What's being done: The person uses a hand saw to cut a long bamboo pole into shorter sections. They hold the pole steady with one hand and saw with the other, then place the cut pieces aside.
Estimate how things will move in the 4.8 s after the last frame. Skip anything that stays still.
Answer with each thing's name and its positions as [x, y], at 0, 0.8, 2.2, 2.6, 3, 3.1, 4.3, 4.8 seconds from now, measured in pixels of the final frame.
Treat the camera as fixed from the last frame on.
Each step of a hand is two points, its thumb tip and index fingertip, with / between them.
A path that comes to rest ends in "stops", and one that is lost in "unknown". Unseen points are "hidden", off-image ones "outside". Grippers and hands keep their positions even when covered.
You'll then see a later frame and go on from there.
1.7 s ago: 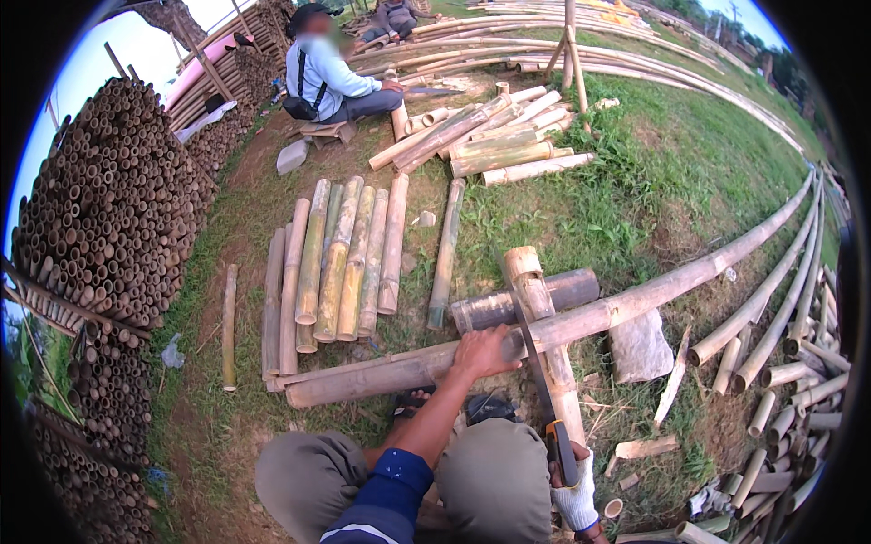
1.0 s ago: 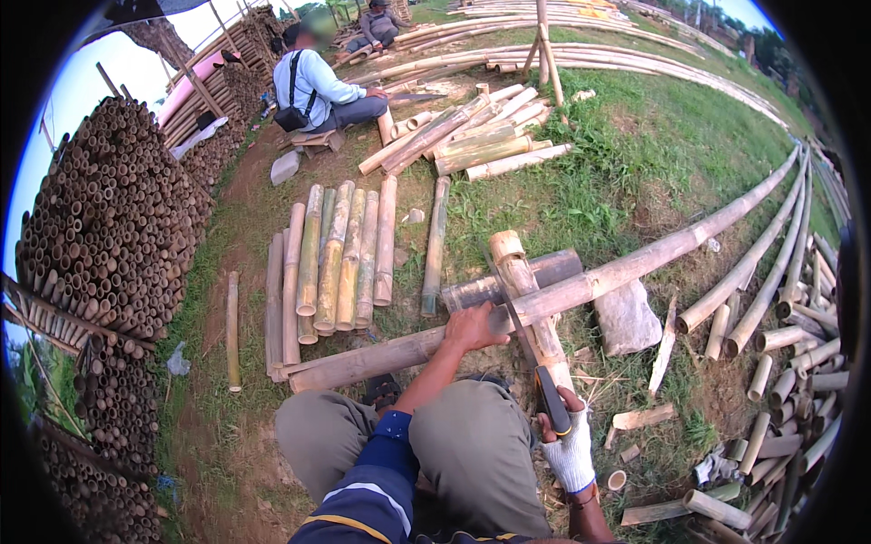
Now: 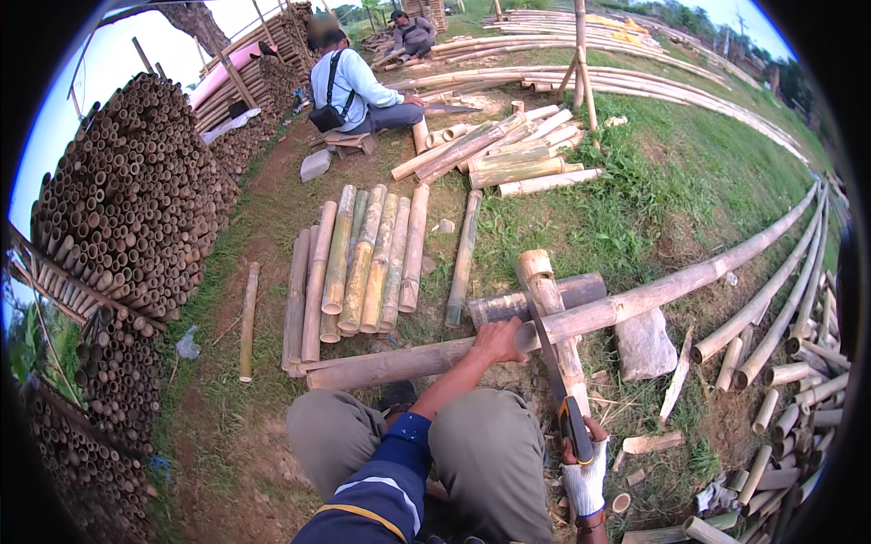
hand saw with black and orange handle: [557, 381] [558, 383] [555, 386] [555, 381] [559, 392] [559, 390] [562, 409] [560, 416]
right hand: [565, 442]/[586, 418] [562, 443]/[584, 419] [563, 444]/[580, 422] [560, 444]/[577, 418] [567, 460]/[585, 432] [568, 458]/[586, 429] [567, 482]/[589, 454] [560, 477]/[581, 454]

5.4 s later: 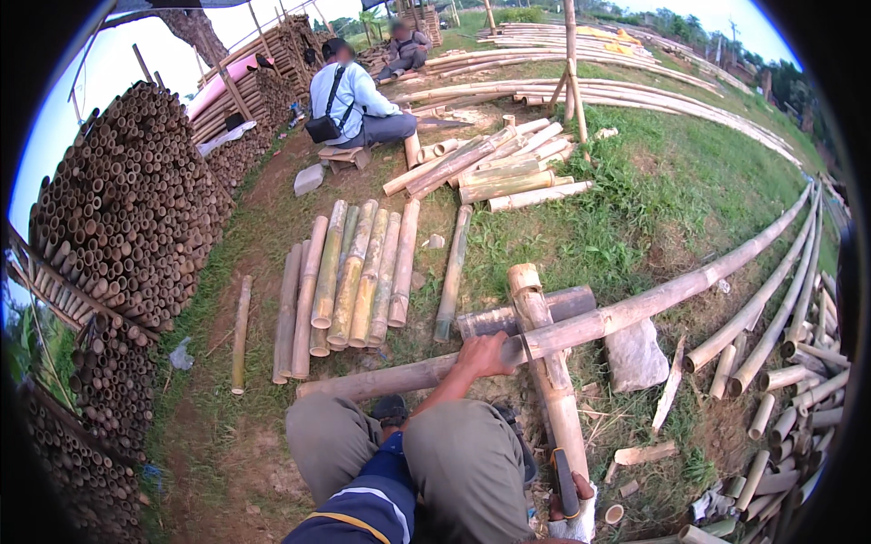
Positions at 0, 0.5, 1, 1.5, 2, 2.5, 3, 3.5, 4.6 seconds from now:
right hand: [550, 500]/[576, 474] [559, 501]/[583, 477] [564, 501]/[589, 479] [562, 502]/[581, 483] [564, 499]/[584, 484] [551, 503]/[572, 493] [586, 483]/[593, 480] stops

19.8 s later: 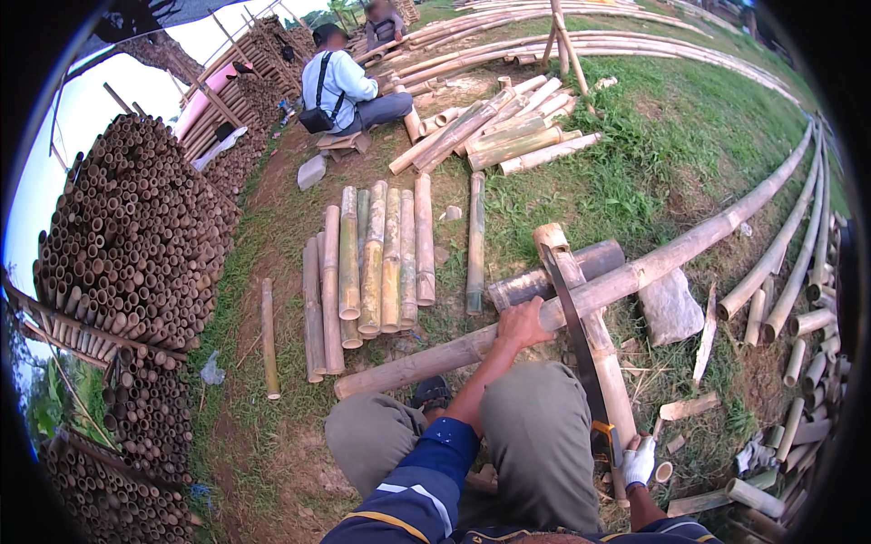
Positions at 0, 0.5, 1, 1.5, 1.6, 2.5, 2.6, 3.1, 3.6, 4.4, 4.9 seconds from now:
long bamboo pole: [631, 276] [630, 276] [643, 275] [622, 267] [662, 284] [629, 272] stops
left hand: [551, 336]/[537, 306] [549, 337]/[535, 307] [554, 337]/[540, 306] [538, 332]/[522, 305] [571, 341]/[559, 313] [548, 333]/[535, 304] [552, 335]/[539, 306] [550, 338]/[536, 307] [461, 283]/[453, 258] [422, 295]/[417, 294] [417, 300]/[410, 301]
right hand: [638, 438]/[642, 436] [636, 437]/[640, 435] [756, 284]/[739, 287] unknown

